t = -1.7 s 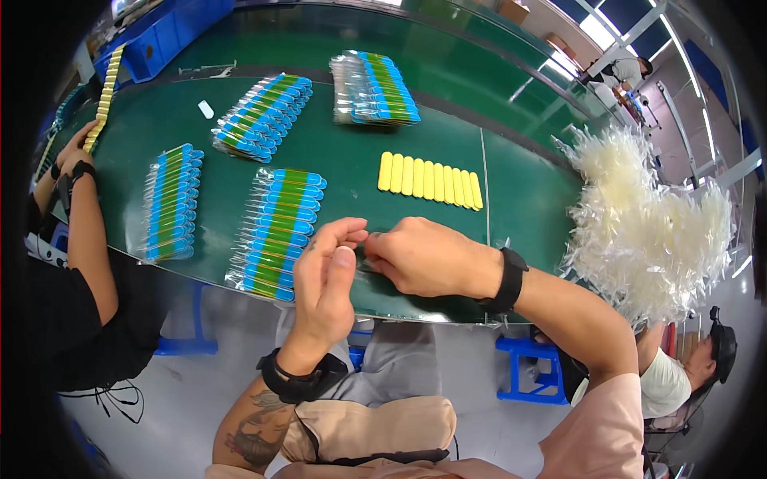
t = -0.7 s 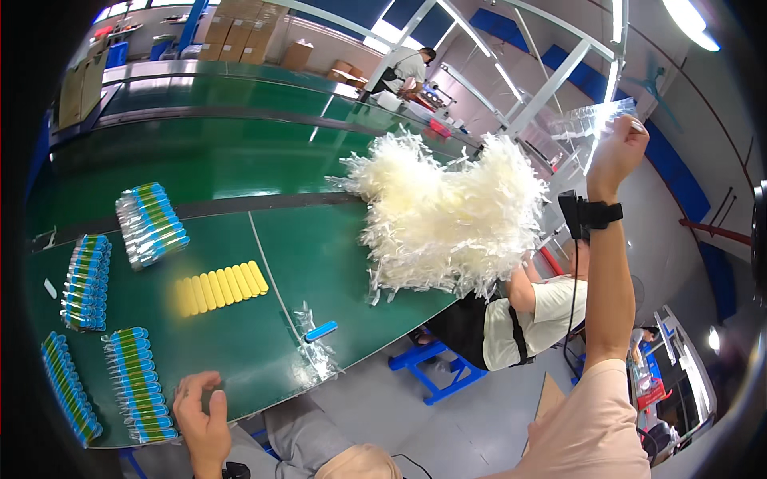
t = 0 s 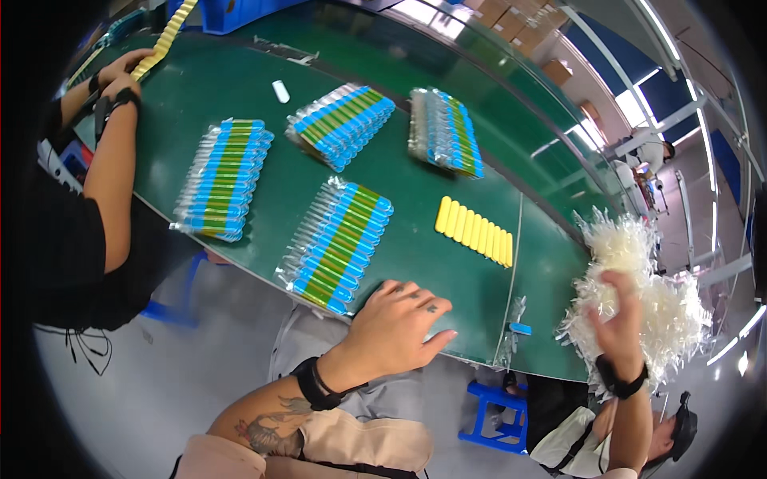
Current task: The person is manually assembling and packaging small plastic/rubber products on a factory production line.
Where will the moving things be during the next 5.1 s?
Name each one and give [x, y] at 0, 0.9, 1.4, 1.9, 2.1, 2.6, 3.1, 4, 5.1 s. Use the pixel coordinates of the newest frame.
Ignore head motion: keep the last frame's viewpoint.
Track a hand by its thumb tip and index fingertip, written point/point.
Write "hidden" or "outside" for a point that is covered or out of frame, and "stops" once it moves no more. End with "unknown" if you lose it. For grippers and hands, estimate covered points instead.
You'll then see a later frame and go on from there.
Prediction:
strip of yellow-backed blue-green nail files: [339, 245] [339, 245] [339, 245] [342, 236] [341, 240] [423, 169] [458, 278] [476, 328] [466, 316]
left hand: [448, 332]/[446, 310] [329, 348]/[322, 324] [337, 340]/[326, 295] [336, 338]/[330, 293] [336, 336]/[329, 292] [349, 340]/[350, 292] [386, 343]/[379, 322] [422, 337]/[444, 328] [409, 322]/[417, 309]
right hand: [593, 312]/[605, 283] [348, 310]/[335, 271] [350, 300]/[334, 268] [351, 290]/[337, 266] [349, 286]/[341, 267] [473, 164]/[453, 163] [513, 293]/[501, 238] [510, 343]/[503, 327] [470, 314]/[478, 309]

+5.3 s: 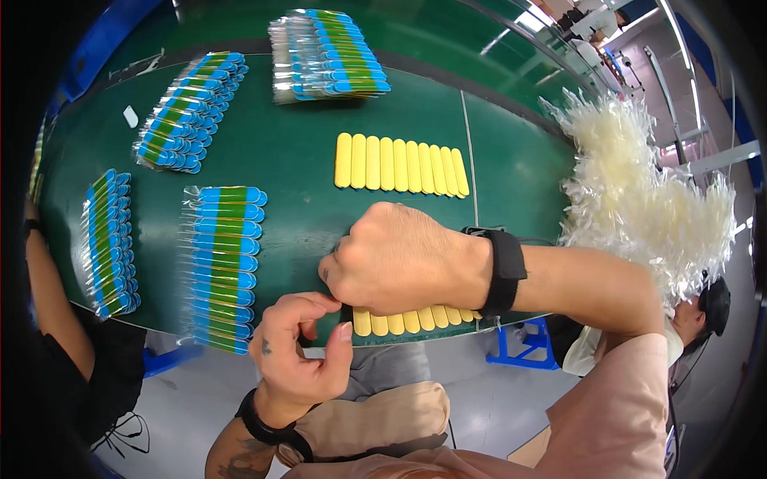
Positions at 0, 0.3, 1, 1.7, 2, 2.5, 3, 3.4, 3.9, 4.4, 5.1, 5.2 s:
strip of yellow-backed blue-green nail files: [411, 314] [419, 300] [398, 250] [388, 250] [389, 243] [415, 236] [403, 232] [411, 251] [442, 287] [514, 369] [497, 339] [495, 335]
small blue nail file: hidden [473, 261] hidden hidden hidden hidden hidden hidden [522, 247] stops
strip of yellow-backed blue-green nail files: hidden hidden hidden hidden hidden hidden [209, 361] [209, 361] [189, 240] [215, 171] [316, 205] [320, 214]
left hand: [344, 325]/[318, 302] [362, 335]/[349, 280] [365, 245]/[354, 250] [363, 248]/[357, 254] [364, 246]/[362, 244] [386, 245]/[384, 242] [371, 242]/[373, 238] [365, 249]/[367, 247] [136, 408]/[137, 374] [100, 286]/[90, 227] outside/[207, 286] outside/[227, 305]
right hand: [373, 282]/[370, 267] [489, 270]/[493, 263] [413, 283]/[411, 247] [391, 271]/[400, 256] [397, 255]/[399, 243] [413, 269]/[416, 250] [411, 265]/[405, 244] [407, 294]/[293, 133] outside/[112, 267] [153, 326]/[134, 303] [309, 228]/[203, 334] [321, 251]/[225, 346]

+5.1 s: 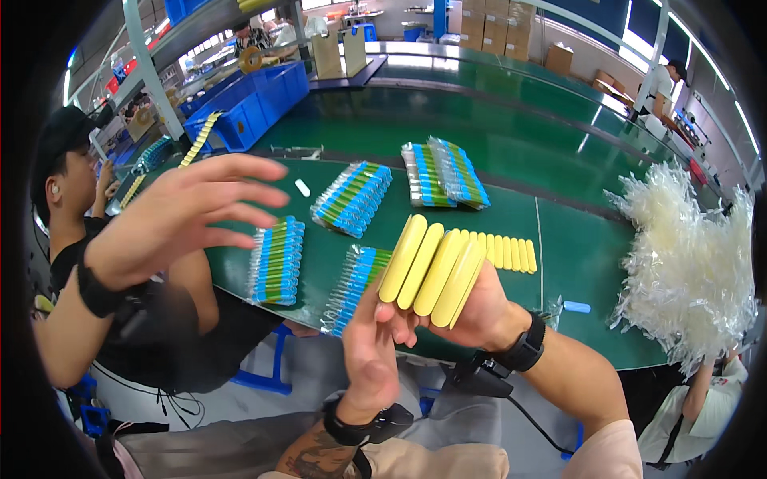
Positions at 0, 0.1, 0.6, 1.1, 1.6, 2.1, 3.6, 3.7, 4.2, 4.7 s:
strip of yellow-backed blue-green nail files: [434, 273] [435, 280] [396, 289] [380, 283] [370, 286] [386, 285] [419, 357] [427, 346] [440, 361] [443, 337]
left hand: [387, 321]/[402, 250] [377, 343]/[403, 263] [345, 285]/[357, 267] [308, 284]/[314, 255] [296, 288]/[303, 255] [307, 291]/[311, 252] [416, 355]/[399, 289] [421, 356]/[409, 299] [422, 365]/[433, 351] [401, 362]/[397, 341]
right hand: [437, 247]/[384, 278] [440, 257]/[390, 288] [462, 247]/[384, 287] [431, 294]/[417, 299] [433, 293]/[422, 299] [442, 308]/[428, 309] [442, 339]/[436, 319] [449, 329]/[442, 314] [449, 328]/[441, 319] [497, 294]/[486, 289]

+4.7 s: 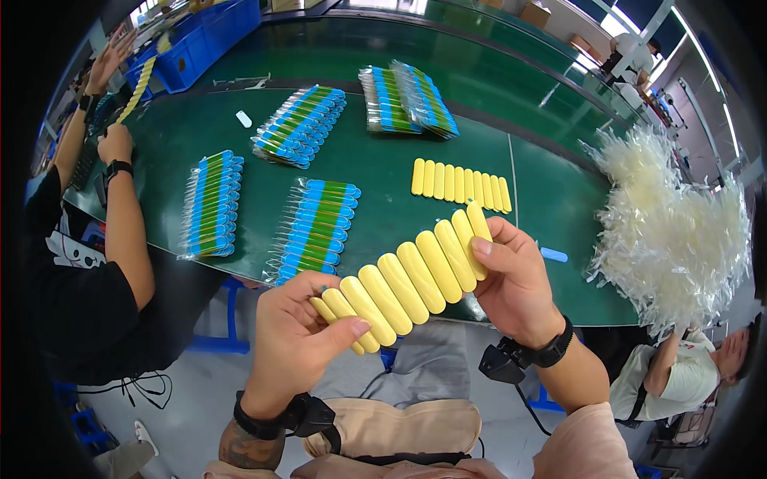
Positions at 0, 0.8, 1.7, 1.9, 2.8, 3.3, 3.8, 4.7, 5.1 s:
strip of yellow-backed blue-green nail files: [404, 283] [419, 298] [402, 334] [413, 344] [407, 352] [413, 354] [420, 351] [416, 350] [426, 347]
left hand: [363, 322]/[357, 296] [367, 308]/[349, 274] [361, 314]/[365, 315] [379, 332]/[383, 326] [410, 351]/[401, 349] [409, 354]/[400, 351] [410, 351]/[400, 363] [420, 348]/[426, 322] [419, 352]/[427, 329]
right hand: [478, 237]/[463, 230] [493, 290]/[498, 279] [429, 350]/[422, 336] [432, 340]/[422, 326] [403, 350]/[398, 342] [403, 354]/[398, 345] [409, 348]/[406, 340] [421, 339]/[431, 332] [430, 338]/[437, 334]

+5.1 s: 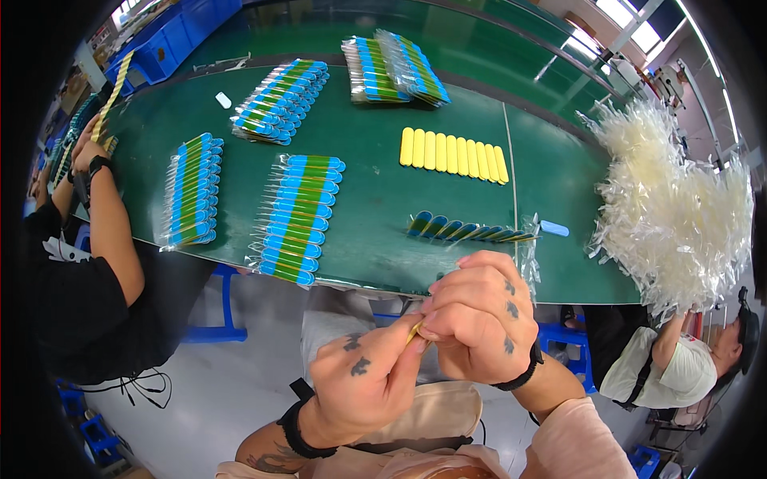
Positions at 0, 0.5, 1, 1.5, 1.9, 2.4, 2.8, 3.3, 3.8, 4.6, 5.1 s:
strip of yellow-backed blue-green nail files: [418, 332] [414, 322] [415, 308] [327, 349] [373, 347] [407, 371] [416, 370] [403, 336] [401, 333] [405, 330] [409, 333]
left hand: [412, 337]/[419, 312] [412, 327]/[415, 296] [375, 306]/[402, 311] [244, 329]/[270, 335] [312, 333]/[329, 340] [371, 354]/[382, 365] [394, 345]/[412, 353] [403, 336]/[404, 331] [406, 343]/[398, 334] [410, 350]/[403, 330] [404, 338]/[408, 330]
right hand: [423, 322]/[429, 318] [415, 342]/[434, 324] [404, 351]/[403, 346] [545, 263]/[551, 260] [669, 224]/[670, 224] [666, 229]/[676, 203] [433, 371]/[428, 339] [402, 326]/[399, 318] [404, 330]/[402, 321] [420, 330]/[417, 316] [422, 332]/[426, 322]

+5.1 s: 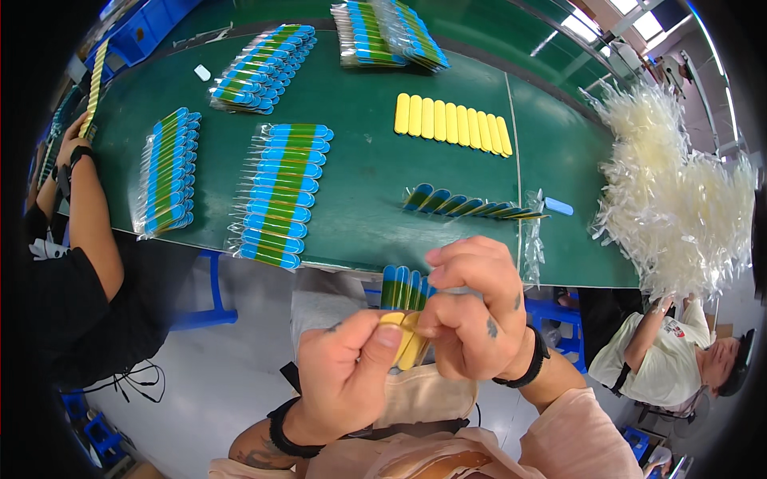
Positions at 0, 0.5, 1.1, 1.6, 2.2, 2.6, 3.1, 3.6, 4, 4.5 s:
strip of yellow-backed blue-green nail files: [406, 323] [278, 308] [391, 342] [413, 331] [404, 315] [408, 320] [431, 359] [415, 361] [426, 362] [413, 360]
left hand: [402, 330]/[405, 319] [207, 294]/[238, 252] [345, 330]/[362, 336] [347, 291]/[383, 288] [319, 280]/[352, 265] [310, 283]/[357, 269] [424, 375]/[415, 336] [424, 361]/[407, 360] stops
right hand: [421, 321]/[426, 312] [650, 236]/[648, 244] [635, 252]/[648, 224] [441, 336]/[435, 322] [449, 314]/[435, 295] [442, 307]/[430, 302] [437, 351]/[430, 346] [434, 348]/[425, 347] [439, 354]/[427, 351] [434, 349]/[425, 346]

